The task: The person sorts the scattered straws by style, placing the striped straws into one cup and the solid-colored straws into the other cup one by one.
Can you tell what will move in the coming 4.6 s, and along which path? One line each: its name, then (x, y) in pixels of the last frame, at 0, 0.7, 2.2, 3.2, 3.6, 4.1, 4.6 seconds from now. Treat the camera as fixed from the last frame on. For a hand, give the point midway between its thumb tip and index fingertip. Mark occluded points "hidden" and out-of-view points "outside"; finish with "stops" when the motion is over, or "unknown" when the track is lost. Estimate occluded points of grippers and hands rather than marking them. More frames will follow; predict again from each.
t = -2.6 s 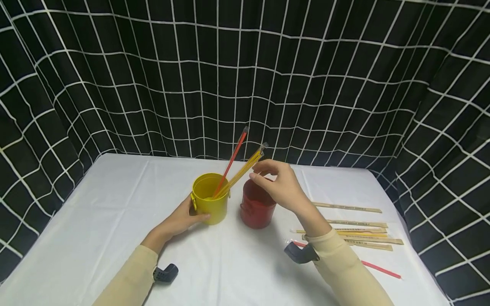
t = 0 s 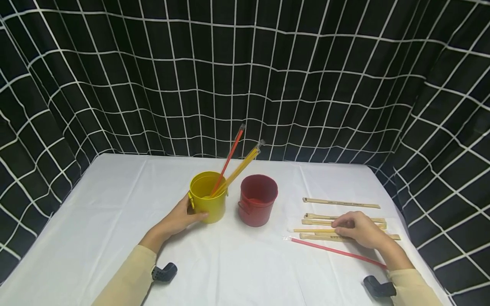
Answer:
yellow straw in clear wrapper: (336, 231) (337, 230) (320, 185) (306, 165) (299, 163) (281, 161) (262, 166)
right hand: (335, 222) (334, 224) (321, 187) (303, 172) (293, 168) (275, 166) (257, 171)

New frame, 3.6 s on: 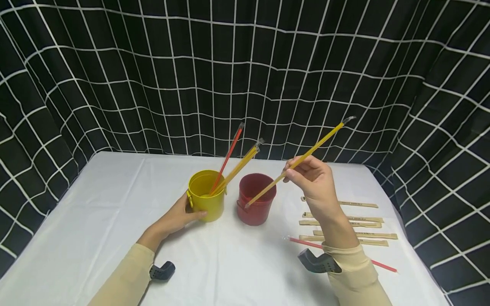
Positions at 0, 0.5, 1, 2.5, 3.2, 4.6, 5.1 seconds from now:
yellow straw in clear wrapper: (298, 162) (281, 160) (261, 165) (237, 185) stops
red straw in clear wrapper: (320, 247) (320, 247) (320, 247) (320, 247) (320, 247) (320, 247) (331, 248)
right hand: (292, 167) (274, 165) (256, 170) (244, 181) (258, 186) (315, 222) (330, 235)

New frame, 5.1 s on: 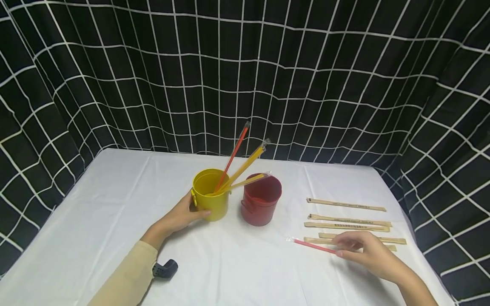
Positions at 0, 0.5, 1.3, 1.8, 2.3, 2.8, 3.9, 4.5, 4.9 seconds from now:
red straw in clear wrapper: (342, 253) (343, 257) (337, 242) (325, 215) (264, 191) (246, 162) (239, 143) (230, 159) (233, 159)
right hand: (336, 238) (336, 245) (334, 225) (320, 211) (272, 187) (261, 156) (246, 148) (241, 155) (243, 153)

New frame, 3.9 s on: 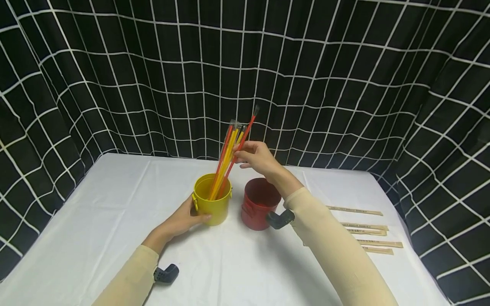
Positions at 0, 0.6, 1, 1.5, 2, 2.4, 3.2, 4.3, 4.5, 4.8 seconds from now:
red straw in clear wrapper: (240, 148) (231, 164) (234, 164) stops
left hand: (224, 197) (224, 197) (224, 197) (224, 198) (224, 198) (220, 197) (209, 186) (230, 183) (239, 186) (251, 189)
right hand: (246, 152) (241, 159) (244, 158) (252, 158) (260, 158) (268, 166) (280, 178) (305, 183) (310, 182) (315, 180)

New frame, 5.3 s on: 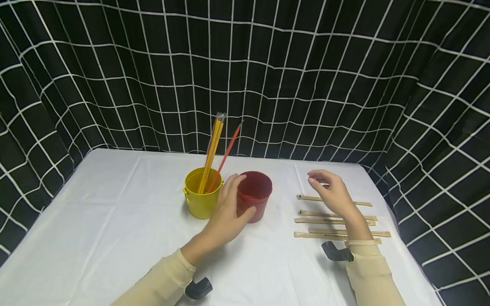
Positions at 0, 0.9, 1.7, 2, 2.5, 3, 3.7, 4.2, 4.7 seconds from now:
straw in brown paper wrapper: (318, 199) (318, 199) (335, 203) (333, 195) (327, 175) (324, 160) (337, 154) (312, 161) (288, 171)
right hand: (314, 174) (323, 190) (326, 197) (326, 189) (329, 171) (326, 158) (338, 153) (317, 159) (296, 166)

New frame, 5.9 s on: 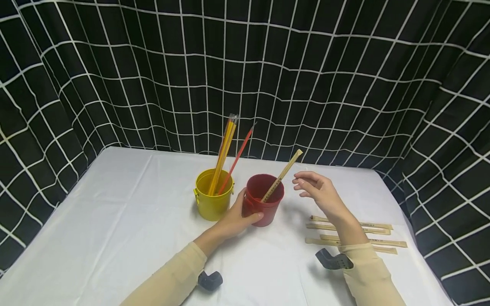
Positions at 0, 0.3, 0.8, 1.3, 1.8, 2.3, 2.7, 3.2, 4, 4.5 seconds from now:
straw in brown paper wrapper: (363, 224) (363, 224) (363, 224) (363, 224) (350, 222) (351, 221) (351, 222) (351, 220) (350, 208) (354, 198)
right hand: (301, 176) (312, 179) (337, 191) (341, 209) (344, 216) (344, 215) (343, 215) (342, 214) (340, 201) (339, 190)

